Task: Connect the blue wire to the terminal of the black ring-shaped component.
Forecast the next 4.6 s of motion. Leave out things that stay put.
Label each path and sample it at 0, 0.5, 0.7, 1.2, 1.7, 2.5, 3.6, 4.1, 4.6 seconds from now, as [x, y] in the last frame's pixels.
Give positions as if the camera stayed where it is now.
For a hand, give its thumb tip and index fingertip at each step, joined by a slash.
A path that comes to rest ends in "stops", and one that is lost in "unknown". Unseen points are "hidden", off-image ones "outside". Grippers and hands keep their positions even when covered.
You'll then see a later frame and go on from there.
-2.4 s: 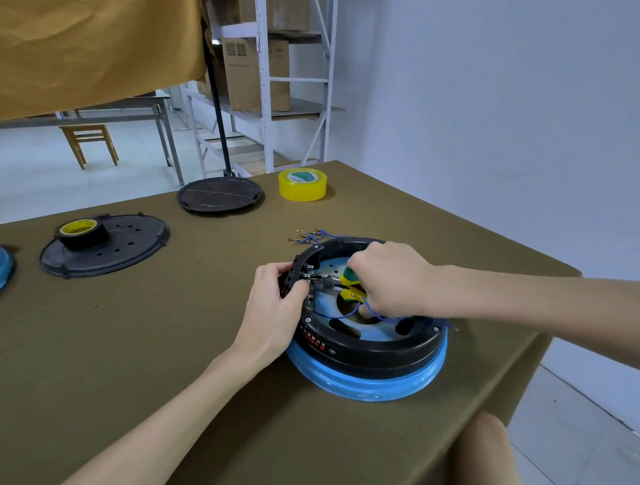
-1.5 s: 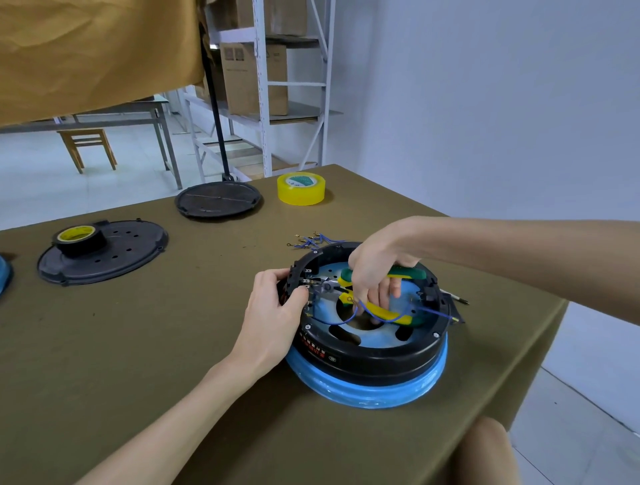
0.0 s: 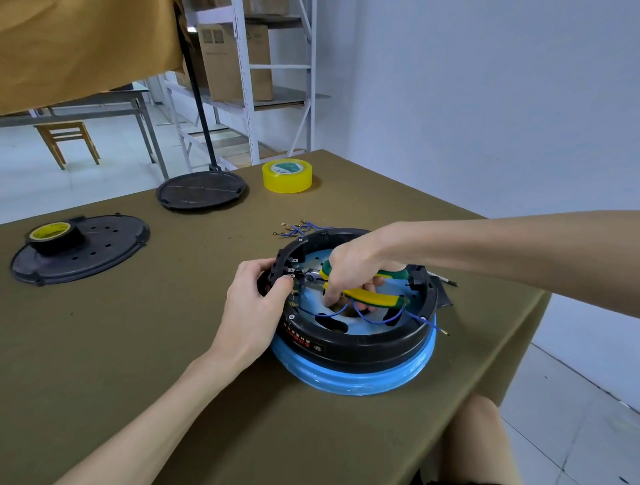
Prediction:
yellow-green pliers: [345, 285] [353, 266] [382, 224] [376, 223] [395, 227] stops
left hand: [284, 272]/[282, 258] [283, 273]/[282, 258] [282, 273]/[283, 257] [287, 273]/[290, 256] [281, 274]/[286, 259] [285, 272]/[289, 258] [274, 270]/[273, 242] stops
right hand: [326, 298]/[346, 301] [330, 273]/[356, 289] [348, 222]/[372, 245] [359, 230]/[392, 224] [308, 267]/[306, 264] [299, 270]/[298, 275] [293, 277]/[294, 284] [293, 277]/[295, 276] [293, 285]/[289, 290]

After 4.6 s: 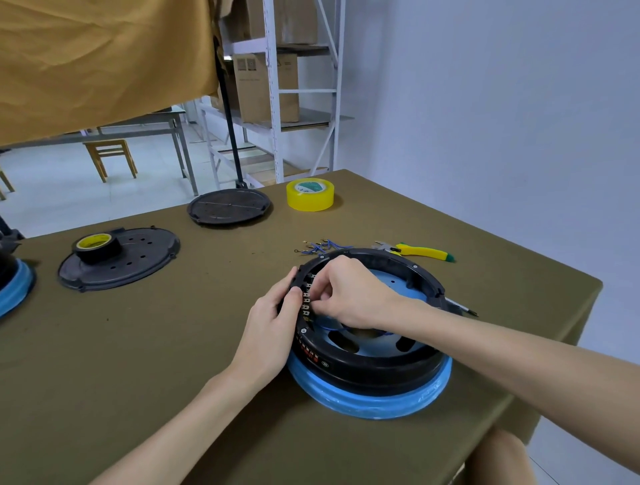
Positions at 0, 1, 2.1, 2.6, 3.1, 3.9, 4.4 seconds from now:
black ring component with blue base: [370, 333] [373, 336] [390, 333] [374, 337] [374, 337] [374, 337] [353, 341]
long blue wire: [380, 334] [372, 330] [377, 285] [372, 277] [379, 304] [375, 301] [382, 328]
left hand: [291, 286]/[296, 262] [293, 285]/[306, 265] [319, 278]/[330, 257] [359, 298]/[369, 262] [371, 275]/[384, 250] [373, 300]/[380, 307] [384, 326]/[389, 328]
right hand: [312, 303]/[308, 309] [347, 295]/[358, 281] [396, 247]/[392, 252] [418, 230]/[383, 246] [373, 260]/[362, 268] [405, 235]/[389, 245] [390, 263]/[373, 266]

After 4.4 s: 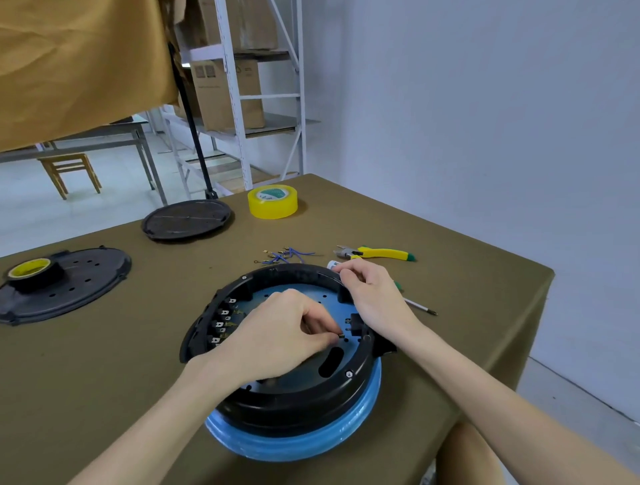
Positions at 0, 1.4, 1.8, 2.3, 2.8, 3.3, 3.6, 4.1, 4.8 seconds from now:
long blue wire: [339, 337] [341, 329] [344, 328] hidden hidden hidden [292, 347] stops
bunch of blue wires: [283, 256] [283, 256] [283, 256] [283, 256] [283, 256] [283, 256] [283, 256] [275, 257] [277, 242]
left hand: [339, 335]/[343, 337] [337, 326]/[347, 332] [342, 325]/[348, 337] [346, 329]/[347, 333] [346, 330]/[347, 337] [337, 316]/[336, 309] [249, 292]/[259, 273] [237, 293]/[245, 266] [237, 295]/[246, 266]
right hand: [346, 268]/[330, 272] [346, 267]/[331, 272] [345, 266]/[332, 272] [345, 268]/[333, 273] [346, 269]/[334, 275] [343, 270]/[333, 276] [334, 267]/[340, 285] [295, 253]/[301, 255] [302, 232]/[305, 238]

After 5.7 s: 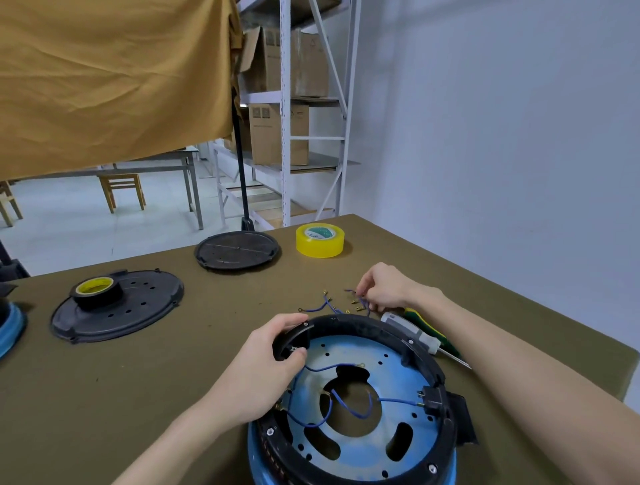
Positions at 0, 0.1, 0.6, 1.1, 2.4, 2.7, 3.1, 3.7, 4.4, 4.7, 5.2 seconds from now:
black ring component with blue base: [355, 407] [355, 407] [354, 409] [353, 420] [354, 420] [354, 421] [355, 420] [355, 421] [355, 424] stops
short blue wire: [361, 298] [362, 296] [359, 272] [328, 309] [318, 359] [315, 363] [313, 364] [310, 363] [311, 363] [304, 367] [304, 372]
left hand: [300, 340]/[309, 311] [299, 341]/[309, 310] [299, 341]/[311, 312] [312, 309]/[319, 307] [279, 323]/[299, 331] [280, 323]/[300, 331] [280, 322]/[300, 330] [280, 323]/[301, 333] [280, 323]/[300, 333] [282, 322]/[289, 342] [274, 332]/[240, 364]
right hand: [377, 293]/[361, 297] [379, 296]/[363, 299] [360, 278]/[356, 269] [331, 318]/[322, 314] [303, 362]/[300, 367] [300, 370]/[302, 368] [297, 373]/[305, 358] [295, 374]/[307, 344] [296, 371]/[304, 365] [299, 359]/[305, 352] [303, 354]/[306, 369]

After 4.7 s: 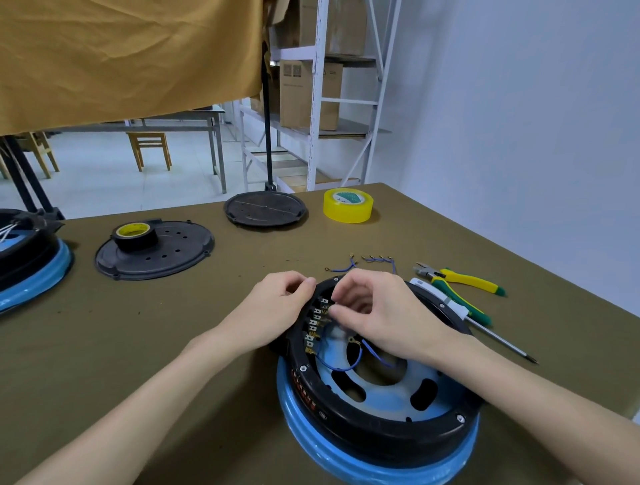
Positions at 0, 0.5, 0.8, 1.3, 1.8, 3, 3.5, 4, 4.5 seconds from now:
short blue wire: [333, 318] [332, 323] [329, 322] [333, 322] [343, 319] [338, 320] [338, 319] [339, 317] [346, 317]
left hand: [312, 276]/[318, 296] [305, 283]/[273, 308] [308, 284]/[274, 308] [308, 283]/[273, 308] [314, 281]/[274, 312] [311, 302]/[272, 320] [309, 304]/[273, 324] [308, 303]/[276, 324] [311, 301]/[280, 324]
right hand: [329, 311]/[335, 305] [332, 307]/[335, 321] [326, 305]/[332, 319] [327, 305]/[333, 316] [322, 325]/[324, 321] [320, 321]/[325, 324] [317, 320]/[323, 323] [322, 320]/[327, 324] [332, 320]/[334, 324]

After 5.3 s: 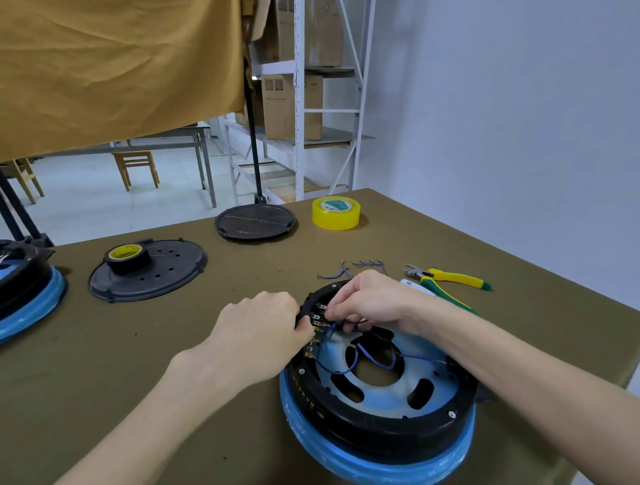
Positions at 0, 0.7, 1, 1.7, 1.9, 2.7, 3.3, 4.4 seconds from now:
yellow-green pliers: [442, 281] [442, 281] [442, 281] [440, 279] [439, 239] [382, 271] [379, 276] [375, 281]
short blue wire: [332, 326] [345, 275] [355, 274] [363, 302] [367, 285] [332, 257] [303, 278] [309, 276]
left hand: [305, 308]/[277, 330] [341, 275]/[345, 274] [351, 272]/[365, 278] [358, 292]/[367, 294] [358, 280]/[370, 280] [330, 261]/[337, 251] [325, 267]/[336, 257] [320, 270]/[330, 262]
right hand: [329, 317]/[328, 319] [346, 273]/[345, 271] [368, 268]/[370, 264] [428, 284]/[454, 282] [432, 243]/[439, 251] [383, 296]/[381, 260] [382, 296]/[383, 263] [378, 302]/[375, 271]

